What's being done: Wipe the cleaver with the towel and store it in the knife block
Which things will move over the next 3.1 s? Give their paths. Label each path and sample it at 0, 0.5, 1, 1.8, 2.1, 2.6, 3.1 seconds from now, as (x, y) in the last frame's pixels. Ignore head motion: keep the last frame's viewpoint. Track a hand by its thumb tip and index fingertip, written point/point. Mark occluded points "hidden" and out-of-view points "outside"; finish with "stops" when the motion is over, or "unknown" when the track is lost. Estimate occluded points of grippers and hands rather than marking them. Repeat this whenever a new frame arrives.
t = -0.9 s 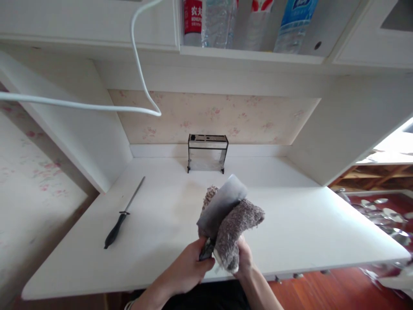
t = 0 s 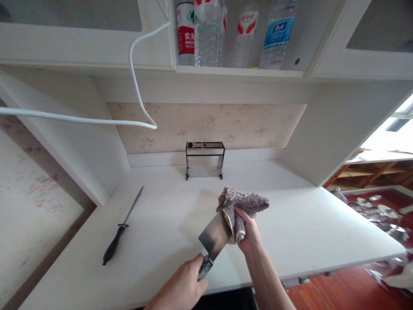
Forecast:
steel cleaver with dark handle: (213, 241) (209, 228) (211, 213) (213, 231) (215, 239) (209, 213) (213, 211)
folded gray-brown patterned towel: (237, 211) (276, 199) (263, 197) (241, 195) (262, 179) (275, 216) (281, 230)
left hand: (202, 280)/(209, 275) (210, 272)/(204, 277) (194, 245)/(200, 275) (193, 233)/(196, 259) (196, 242)/(195, 264) (205, 233)/(203, 233) (215, 228)/(211, 226)
right hand: (234, 209)/(234, 205) (284, 196)/(277, 191) unknown

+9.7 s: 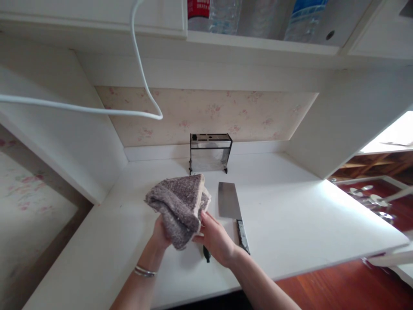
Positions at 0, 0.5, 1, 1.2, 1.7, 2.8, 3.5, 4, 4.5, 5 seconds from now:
steel cleaver with dark handle: (232, 212) (232, 212) (232, 212) (232, 212) (232, 212) (232, 212) (233, 210) (238, 200) (286, 164) (253, 120)
folded gray-brown patterned towel: (179, 208) (240, 208) (273, 212) (277, 211) stops
left hand: (175, 210)/(183, 209) (204, 229)/(206, 206) (197, 211)/(197, 208) (194, 213)/(195, 212) (192, 210)/(194, 209) (193, 212)/(196, 211) (195, 167)/(192, 160) (193, 165)/(194, 162) (192, 175)/(193, 167) (199, 205)/(200, 206)
right hand: (203, 211)/(194, 207) (260, 198)/(256, 188) (293, 208)/(303, 204) (286, 209)/(289, 206) (246, 219)/(244, 219) (240, 219)/(238, 221) (254, 240)/(235, 229) (250, 225)/(244, 221) (312, 164)/(306, 164) (286, 106)/(273, 119)

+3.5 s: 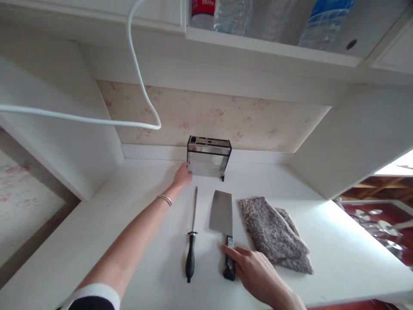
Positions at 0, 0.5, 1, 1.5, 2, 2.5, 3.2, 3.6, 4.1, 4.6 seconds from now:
steel cleaver with dark handle: (223, 226) (229, 217) (287, 188) (255, 131) (250, 127) (248, 128) (244, 130) (239, 134) (224, 152) (224, 150)
left hand: (190, 172)/(188, 164) (188, 170)/(190, 167) (186, 180)/(188, 173) (187, 216)/(189, 217) (187, 221)/(189, 222) (186, 220)/(189, 221) (185, 219)/(188, 220) (185, 220)/(188, 221) (185, 220)/(188, 221) (187, 227)/(193, 227)
right hand: (242, 263)/(223, 248) (239, 247)/(233, 240) (316, 190)/(310, 188) (293, 119)/(277, 132) (280, 113)/(270, 123) unknown

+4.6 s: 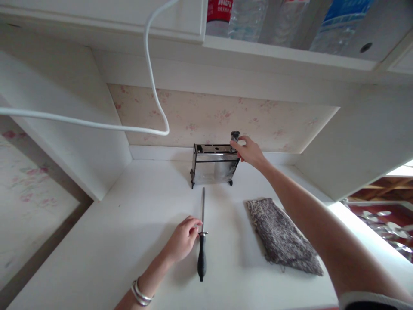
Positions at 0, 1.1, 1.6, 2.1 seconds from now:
honing steel with black handle: (203, 233) (214, 137) hidden hidden
left hand: (198, 227)/(205, 228) (222, 134)/(215, 130) unknown
right hand: (232, 144)/(236, 143) (263, 197)/(256, 200) stops

